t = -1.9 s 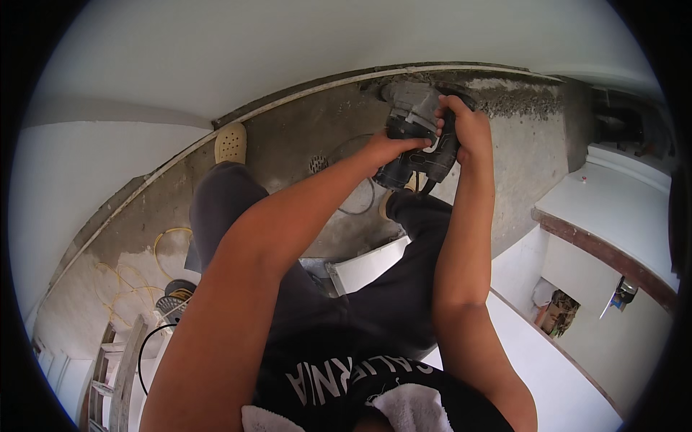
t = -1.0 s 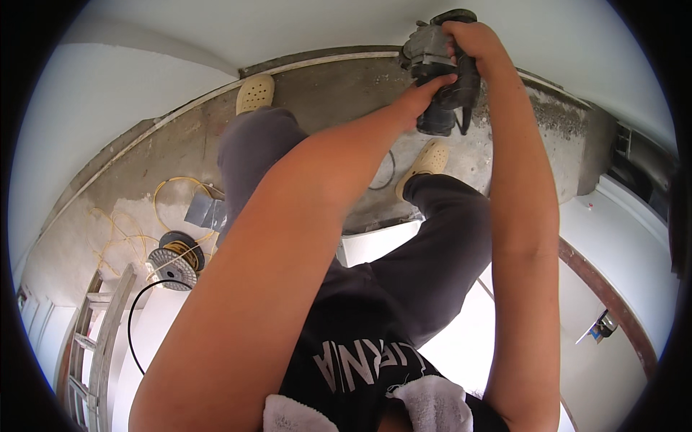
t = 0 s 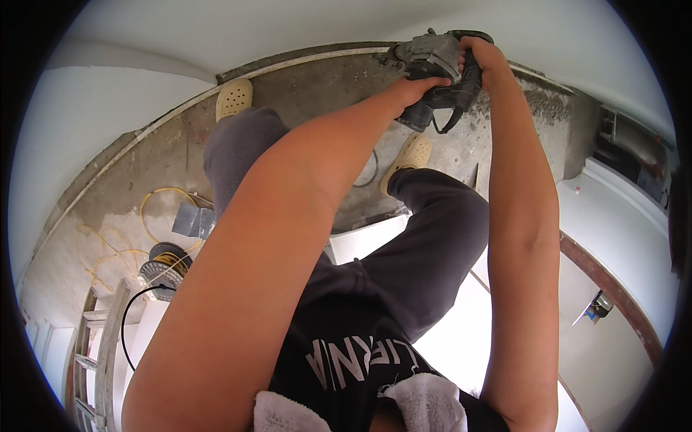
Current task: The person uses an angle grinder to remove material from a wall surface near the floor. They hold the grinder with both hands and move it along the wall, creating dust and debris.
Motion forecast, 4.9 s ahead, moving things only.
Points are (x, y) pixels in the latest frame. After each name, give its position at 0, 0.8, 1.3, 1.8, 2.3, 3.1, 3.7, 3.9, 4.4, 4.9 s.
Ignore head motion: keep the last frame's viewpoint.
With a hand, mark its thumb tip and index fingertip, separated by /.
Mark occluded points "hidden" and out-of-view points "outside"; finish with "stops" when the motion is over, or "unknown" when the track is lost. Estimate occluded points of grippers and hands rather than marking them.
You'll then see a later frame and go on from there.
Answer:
gray and black corded power tool: (435, 75) (423, 77) (385, 70) (454, 104) (445, 113) (433, 100) (432, 98) (434, 96) (423, 83) (442, 100)
left hand: (450, 84)/(437, 88) (433, 83)/(428, 88) (387, 65)/(399, 74) (460, 115)/(446, 106) (453, 126)/(439, 115) (447, 109)/(436, 106) (444, 107)/(435, 106) (444, 105)/(435, 104) (433, 91)/(425, 94) (452, 113)/(441, 105)
right hand: (459, 41)/(460, 46) (436, 44)/(436, 50) (363, 24)/(371, 31) (481, 77)/(478, 83) (477, 87)/(472, 92) (459, 68)/(457, 73) (456, 68)/(455, 74) (455, 66)/(456, 70) (439, 52)/(437, 59) (467, 70)/(464, 77)

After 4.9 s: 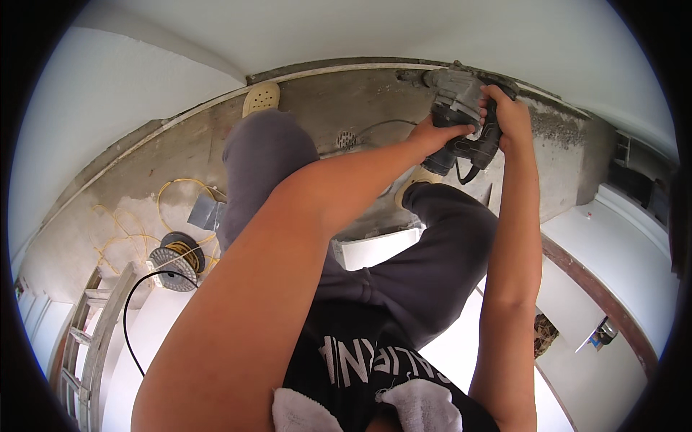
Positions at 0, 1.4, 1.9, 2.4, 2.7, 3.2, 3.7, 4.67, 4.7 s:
gray and black corded power tool: (461, 117) (427, 74) (426, 74) (429, 86) (428, 88) (419, 90) (391, 102) (424, 122) (425, 122)
left hand: (469, 129)/(459, 122) (440, 78)/(439, 86) (439, 77)/(438, 84) (441, 89)/(441, 93) (441, 93)/(441, 99) (431, 91)/(439, 97) (392, 100)/(396, 103) (429, 125)/(422, 119) (432, 125)/(424, 119)
right hand: (485, 88)/(482, 95) (423, 35)/(432, 45) (420, 33)/(428, 45) (423, 50)/(435, 67) (421, 50)/(434, 70) (400, 54)/(423, 73) (339, 75)/(342, 74) (425, 81)/(433, 99) (428, 82)/(434, 101)

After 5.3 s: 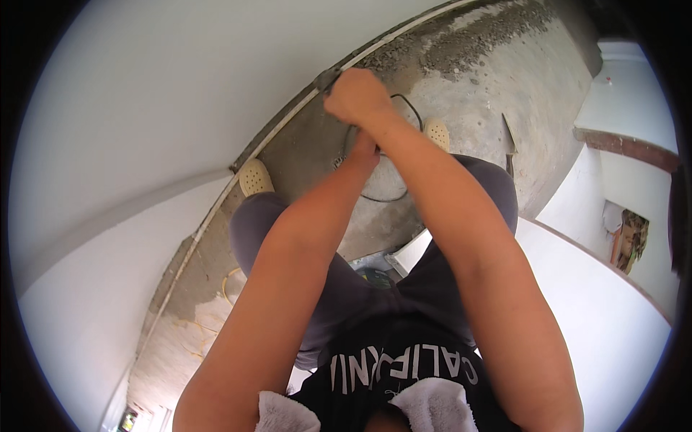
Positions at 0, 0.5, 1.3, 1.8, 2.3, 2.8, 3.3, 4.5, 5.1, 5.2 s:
gray and black corded power tool: (337, 82) (351, 116) (410, 86) (404, 100) (399, 103) (384, 100) (395, 71) (371, 69) (360, 123) (364, 129)
left hand: (380, 116)/(383, 109) (348, 119)/(354, 114) (422, 91)/(418, 90) (425, 108)/(416, 98) (419, 108)/(413, 98) (402, 105)/(401, 102) (405, 71)/(409, 76) (378, 68)/(392, 69) (378, 133)/(380, 130) (379, 125)/(383, 124)
right hand: (336, 98)/(345, 98) (306, 119)/(307, 117) (392, 51)/(403, 63) (393, 60)/(401, 67) (387, 63)/(395, 74) (366, 62)/(378, 80) (376, 26)/(382, 31) (338, 38)/(350, 43) (334, 116)/(352, 111) (333, 104)/(352, 99)

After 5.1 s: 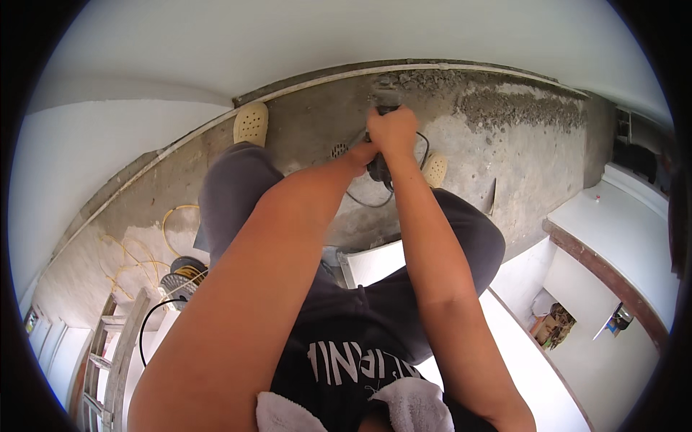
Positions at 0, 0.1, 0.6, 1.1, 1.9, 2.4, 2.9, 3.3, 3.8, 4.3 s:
gray and black corded power tool: (384, 124) (385, 131) (432, 103) (433, 110) (413, 105) (404, 81) (416, 82) (416, 83) (413, 91) (411, 97)
left hand: (393, 141)/(392, 138) (398, 134)/(399, 135) (443, 115)/(437, 112) (447, 127)/(436, 116) (430, 118)/(425, 114) (415, 86)/(419, 87) (429, 89)/(424, 87) (429, 91)/(425, 90) (429, 100)/(422, 97) (425, 104)/(422, 102)
right hand: (372, 106)/(387, 110) (378, 96)/(394, 101) (435, 65)/(439, 78) (445, 74)/(446, 80) (412, 63)/(420, 88) (388, 38)/(400, 56) (407, 40)/(416, 54) (405, 42)/(417, 56) (403, 51)/(416, 76) (399, 60)/(415, 82)

